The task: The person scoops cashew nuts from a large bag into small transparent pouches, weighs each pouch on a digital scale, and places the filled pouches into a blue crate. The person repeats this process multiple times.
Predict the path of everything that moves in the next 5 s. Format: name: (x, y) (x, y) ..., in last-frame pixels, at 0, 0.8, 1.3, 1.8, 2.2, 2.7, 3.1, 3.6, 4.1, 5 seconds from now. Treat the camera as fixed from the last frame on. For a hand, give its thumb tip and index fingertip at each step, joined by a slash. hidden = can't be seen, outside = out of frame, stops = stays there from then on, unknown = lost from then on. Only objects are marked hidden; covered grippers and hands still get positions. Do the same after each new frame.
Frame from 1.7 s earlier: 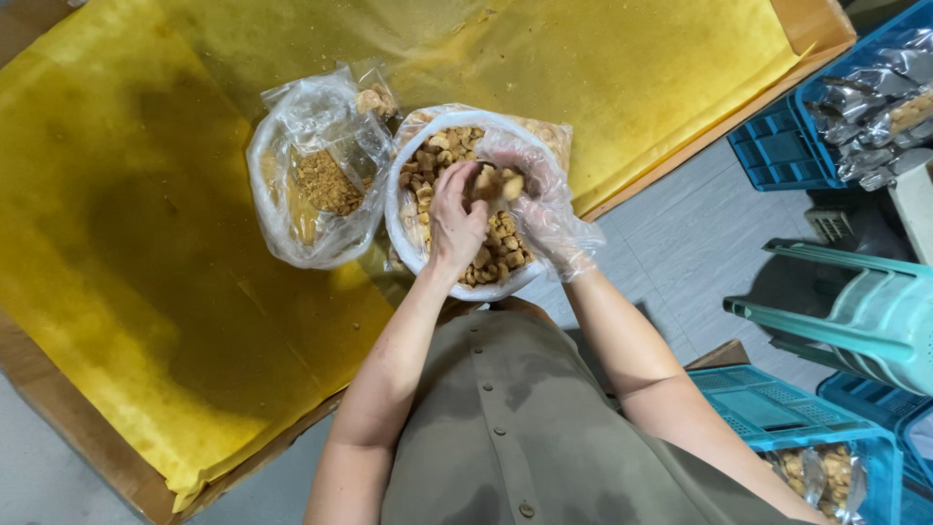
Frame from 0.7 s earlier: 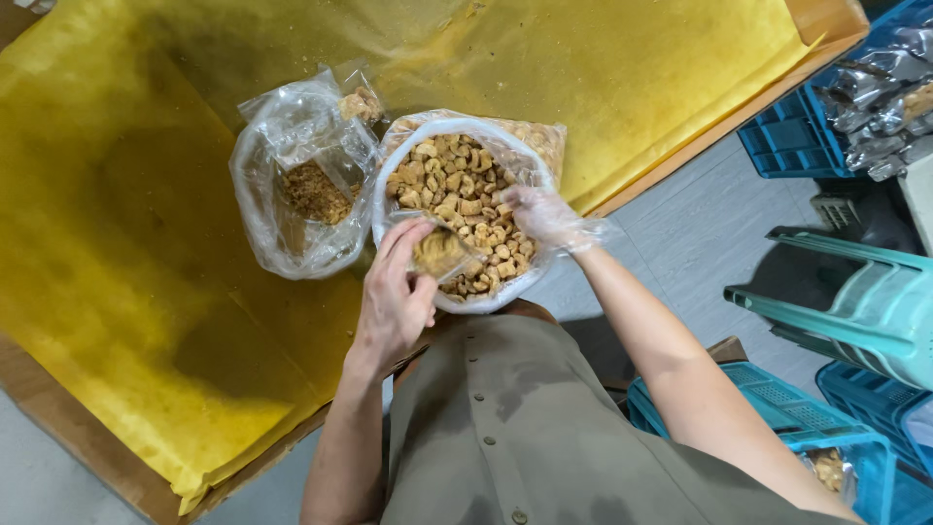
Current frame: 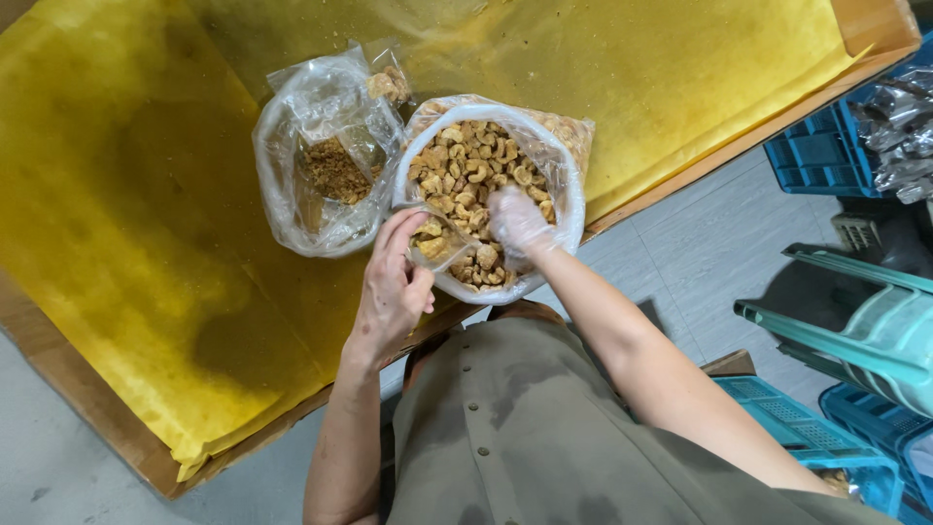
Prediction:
clear stand-up pouch of nuts: (437, 242) (474, 219) (437, 222) (451, 225) (450, 221) (453, 230) (524, 240) (742, 512) outside outside
left hand: (422, 273)/(425, 220) (453, 236)/(466, 198) (422, 241)/(425, 194) (432, 249)/(443, 200) (435, 235)/(446, 190) (432, 246)/(448, 207) (500, 243)/(530, 212) (729, 496)/(764, 504) outside outside
right hand: (499, 209)/(495, 215) (544, 169)/(541, 156) (505, 218)/(500, 204) (503, 221)/(498, 215) (485, 225)/(476, 197) (524, 209)/(513, 182) (601, 250)/(598, 225) (740, 500)/(754, 488) outside outside

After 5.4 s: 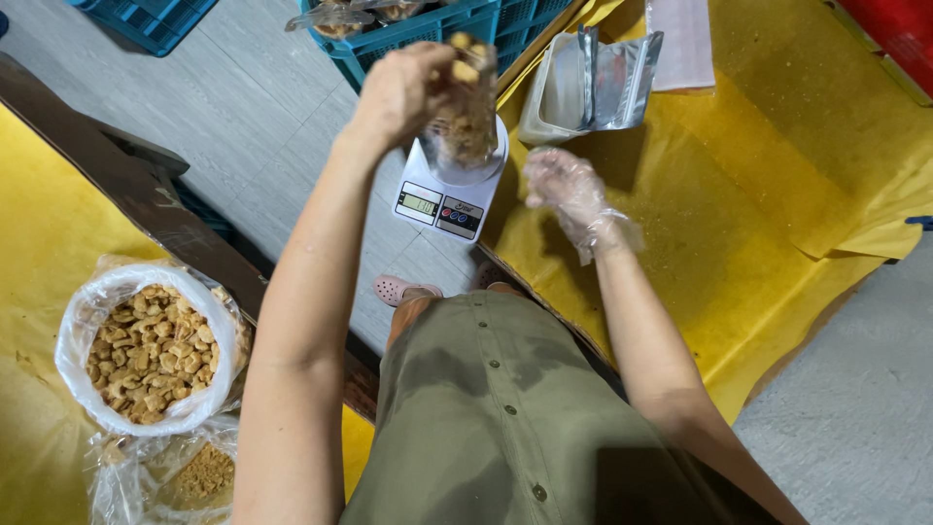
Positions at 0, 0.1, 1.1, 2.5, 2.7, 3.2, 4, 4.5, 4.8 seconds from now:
clear stand-up pouch of nuts: (464, 111) (448, 108) (363, 91) (406, 206) (401, 219) (297, 171) (101, 259) (103, 289) (131, 328)
left hand: (453, 85)/(452, 71) (433, 68)/(435, 53) (317, 65)/(287, 59) (379, 145)/(360, 144) (380, 145)/(359, 145) (219, 138)/(205, 147) (176, 248)/(31, 309) (30, 391)/outside outside/(36, 372)
right hand: (531, 171)/(528, 157) (519, 179)/(515, 167) (445, 137)/(427, 127) (411, 119)/(407, 121) (386, 146)/(376, 138) (409, 148)/(401, 183) (221, 250)/(205, 244) (208, 270)/(194, 275) (234, 274)/(231, 280)

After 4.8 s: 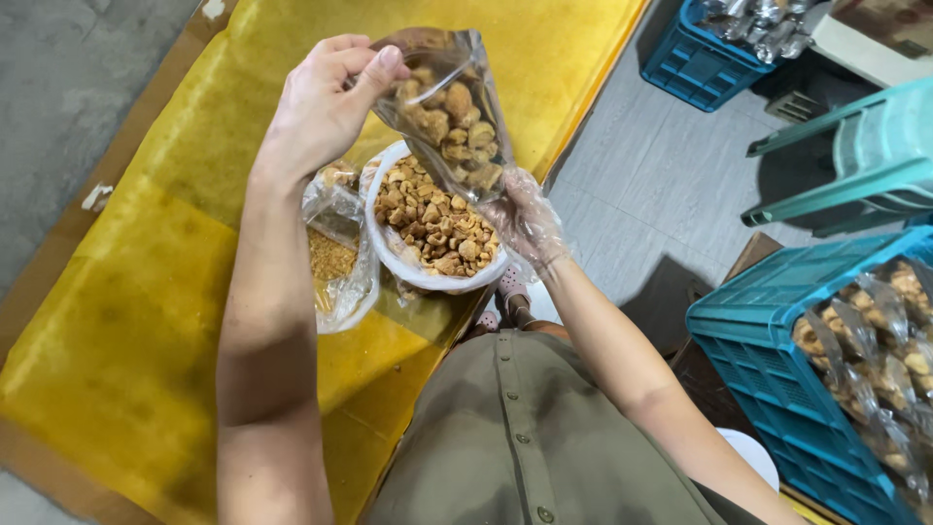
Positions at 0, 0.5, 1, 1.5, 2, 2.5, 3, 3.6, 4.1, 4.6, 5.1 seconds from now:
clear stand-up pouch of nuts: (449, 117) (409, 140) (408, 167) (389, 159) (401, 158) (415, 158) (441, 223) (481, 321) (509, 329) (531, 342) (572, 368)
left hand: (390, 57)/(397, 64) (368, 151)/(389, 101) (387, 189)/(399, 145) (371, 179)/(377, 133) (385, 182)/(396, 137) (396, 173)/(415, 133) (426, 221)/(406, 186) (474, 263)/(457, 248) (492, 285)/(514, 265) (549, 285)/(554, 242) (624, 303)/(598, 295)
right hand: (513, 172)/(499, 166) (486, 184)/(480, 182) (474, 210)/(469, 212) (456, 207)/(443, 199) (418, 148)/(414, 121) (444, 169)/(437, 126) (479, 175)/(479, 165) (490, 234)/(486, 234) (530, 241)/(520, 252) (566, 276)/(568, 284) (645, 315)/(638, 296)

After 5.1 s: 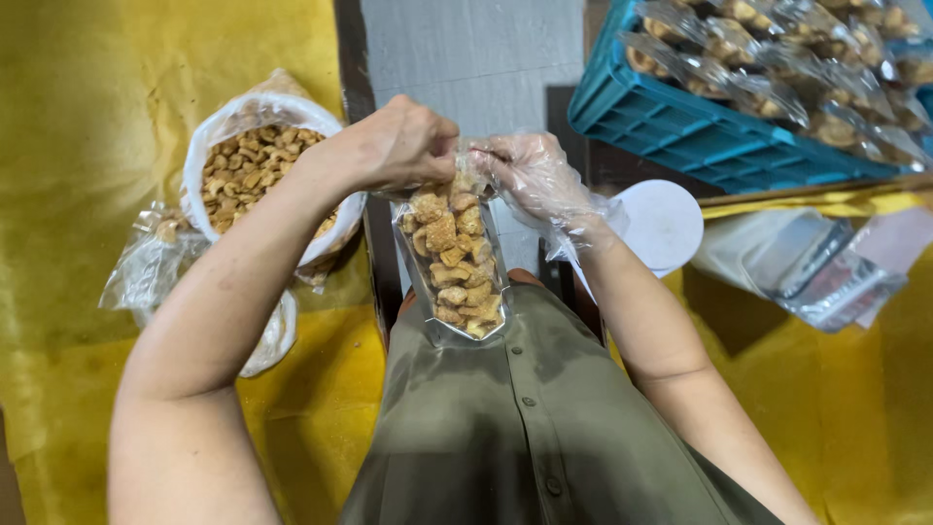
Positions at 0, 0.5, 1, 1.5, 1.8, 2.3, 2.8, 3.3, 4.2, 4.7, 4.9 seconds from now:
clear stand-up pouch of nuts: (453, 245) (513, 210) outside outside outside hidden hidden hidden hidden hidden hidden
empty silver-backed pouch: hidden hidden hidden hidden hidden (778, 159) (740, 156) (561, 98) (407, 245) (385, 259) (378, 249)
left hand: (449, 159)/(428, 170) (492, 130)/(494, 104) outside outside outside (746, 157)/(767, 106) (725, 152)/(710, 156) (566, 75)/(543, 86) (363, 197)/(375, 213) (341, 202)/(363, 222) (336, 208)/(356, 222)
right hand: (471, 157)/(462, 146) (559, 131)/(549, 133) (904, 14)/(888, 5) (774, 124)/(759, 123) (766, 159)/(741, 159) (867, 170)/(860, 172) (853, 171)/(843, 165) (600, 44)/outside (321, 162)/(284, 132) (314, 206)/(261, 165) (311, 203)/(274, 190)

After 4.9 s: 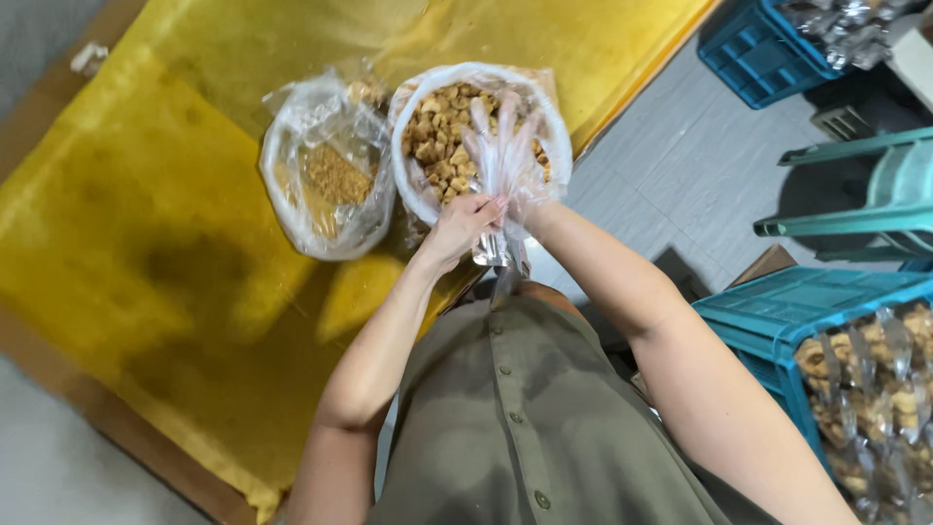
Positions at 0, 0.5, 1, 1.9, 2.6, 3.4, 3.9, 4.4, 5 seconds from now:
empty silver-backed pouch: (500, 260) (390, 176) (406, 210) (413, 213) (422, 200) (418, 176) (421, 196) (431, 179) (441, 214)
left hand: (502, 201)/(502, 223) (414, 230)/(415, 216) (452, 241)/(448, 242) (442, 246)/(444, 225) (453, 238)/(459, 220) (448, 216)/(452, 201) (449, 231)/(454, 194) (443, 228)/(423, 187) (364, 232)/(372, 230)
right hand: (481, 170)/(466, 132) (445, 217)/(440, 200) (442, 234)/(440, 227) (442, 230)/(453, 237) (462, 226)/(464, 233) (449, 202)/(451, 210) (457, 199)/(464, 196) (448, 205)/(467, 185) (496, 207)/(489, 204)

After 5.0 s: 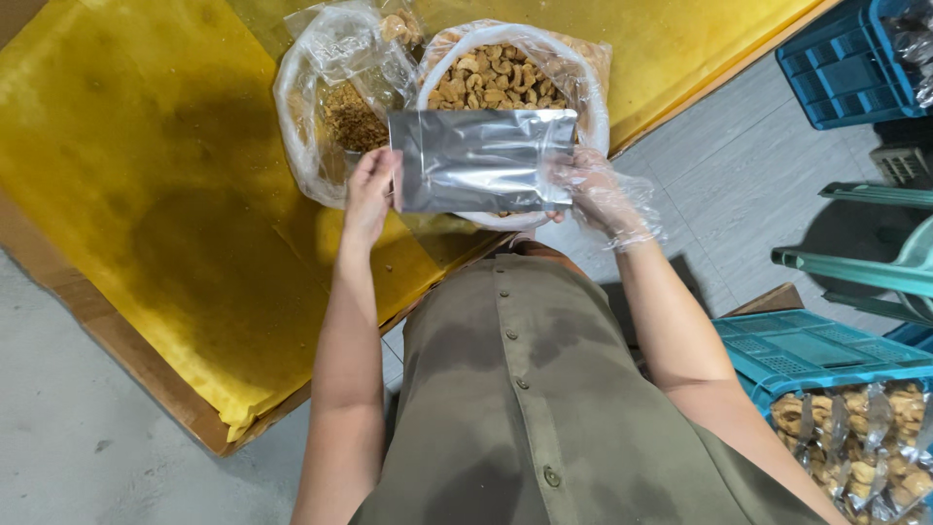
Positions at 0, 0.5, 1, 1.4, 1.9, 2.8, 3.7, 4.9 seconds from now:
empty silver-backed pouch: (481, 160) (490, 171) (494, 166) (505, 170) (507, 162) (496, 174) (496, 167) (396, 181)
left hand: (389, 160)/(397, 158) (410, 172)/(417, 164) (424, 173)/(433, 165) (428, 185)/(420, 169) (419, 170)/(418, 164) (429, 161)/(426, 167) (401, 162)/(410, 169) (369, 233)/(364, 182)
right hand: (547, 168)/(538, 162) (541, 176)/(535, 174) (542, 171)/(531, 162) (558, 164)/(551, 159) (575, 163)/(565, 165) (558, 180)/(555, 184) (571, 169)/(560, 163) (505, 136)/(509, 106)

